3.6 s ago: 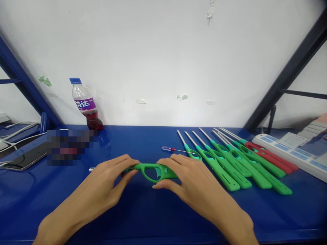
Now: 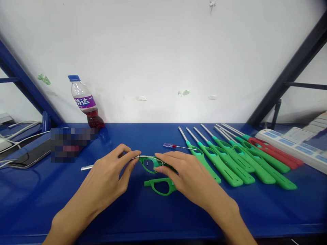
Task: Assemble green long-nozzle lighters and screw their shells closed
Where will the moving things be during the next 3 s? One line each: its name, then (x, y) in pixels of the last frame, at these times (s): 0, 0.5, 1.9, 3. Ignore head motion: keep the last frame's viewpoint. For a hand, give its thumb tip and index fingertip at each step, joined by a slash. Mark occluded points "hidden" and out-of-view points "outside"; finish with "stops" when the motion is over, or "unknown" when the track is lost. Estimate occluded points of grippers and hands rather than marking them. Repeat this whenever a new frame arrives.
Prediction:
green lighter shell half: hidden (145, 171) (146, 151) (146, 151)
small teal trigger piece: (155, 163) hidden (146, 164) (149, 173)
left hand: (137, 160)/(142, 153) (141, 164)/(139, 163) (138, 162)/(137, 165) (134, 158)/(135, 161)
right hand: (157, 168)/(153, 155) (151, 173)/(147, 162) (153, 165)/(155, 160) (156, 161)/(157, 162)

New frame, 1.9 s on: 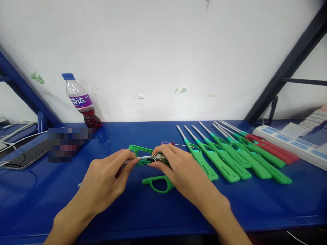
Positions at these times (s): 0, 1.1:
small teal trigger piece: (144, 162) (146, 171)

